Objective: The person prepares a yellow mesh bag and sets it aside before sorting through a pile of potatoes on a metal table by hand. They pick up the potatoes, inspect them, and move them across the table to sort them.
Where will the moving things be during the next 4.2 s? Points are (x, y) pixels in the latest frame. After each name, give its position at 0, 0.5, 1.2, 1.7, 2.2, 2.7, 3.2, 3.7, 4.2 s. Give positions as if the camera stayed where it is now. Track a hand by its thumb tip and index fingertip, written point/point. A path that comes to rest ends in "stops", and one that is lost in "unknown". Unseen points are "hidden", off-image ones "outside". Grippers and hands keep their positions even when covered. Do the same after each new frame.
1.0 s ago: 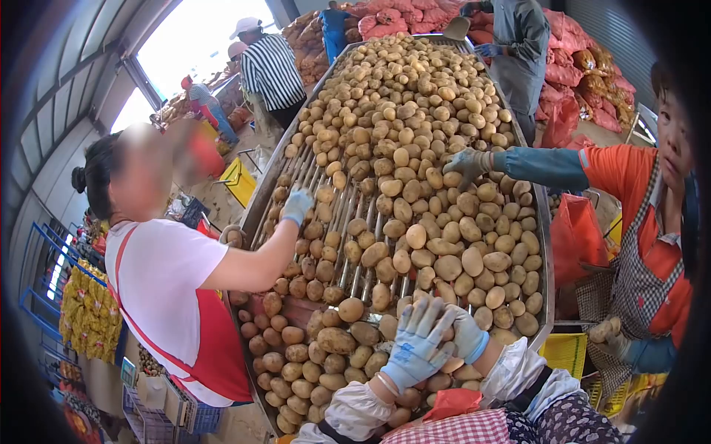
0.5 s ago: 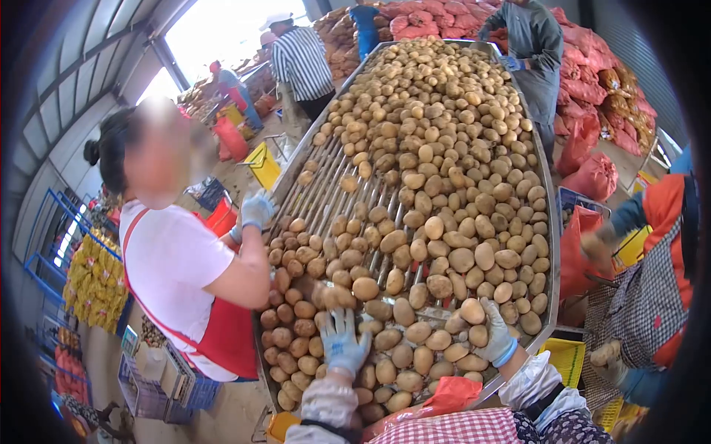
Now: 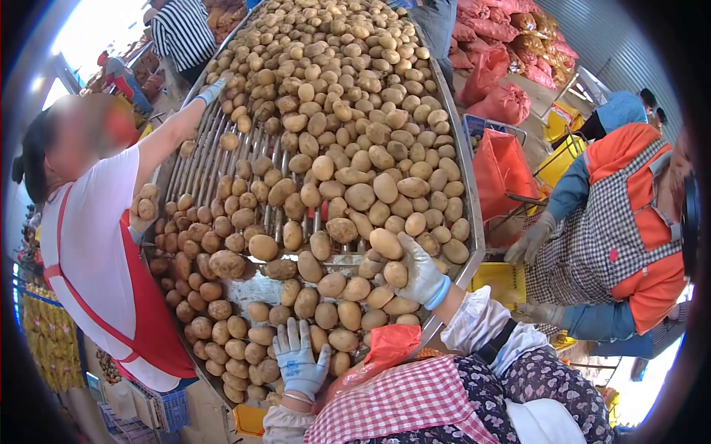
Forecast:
handful of pale potatoes: (390, 255) (402, 248) (424, 269) (471, 184) (544, 195) hidden hidden hidden hidden
left hand: (329, 349)/(302, 321) (328, 321)/(304, 294) (306, 343)/(282, 320) (307, 342)/(285, 321) unknown
right hand: (404, 235)/(377, 240) (431, 228)/(396, 232) (430, 249)/(411, 254) (491, 175)/(475, 172) unknown

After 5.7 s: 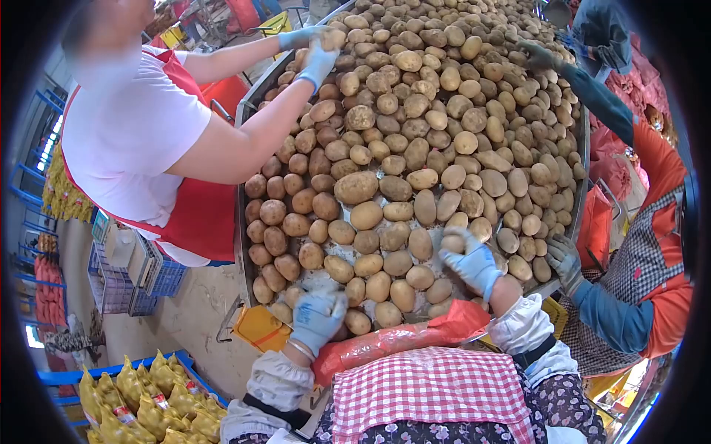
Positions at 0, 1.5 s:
left hand: (343, 294)/(334, 273) (334, 204)/(320, 175)
right hand: (439, 252)/(440, 232) (480, 216)/(445, 210)

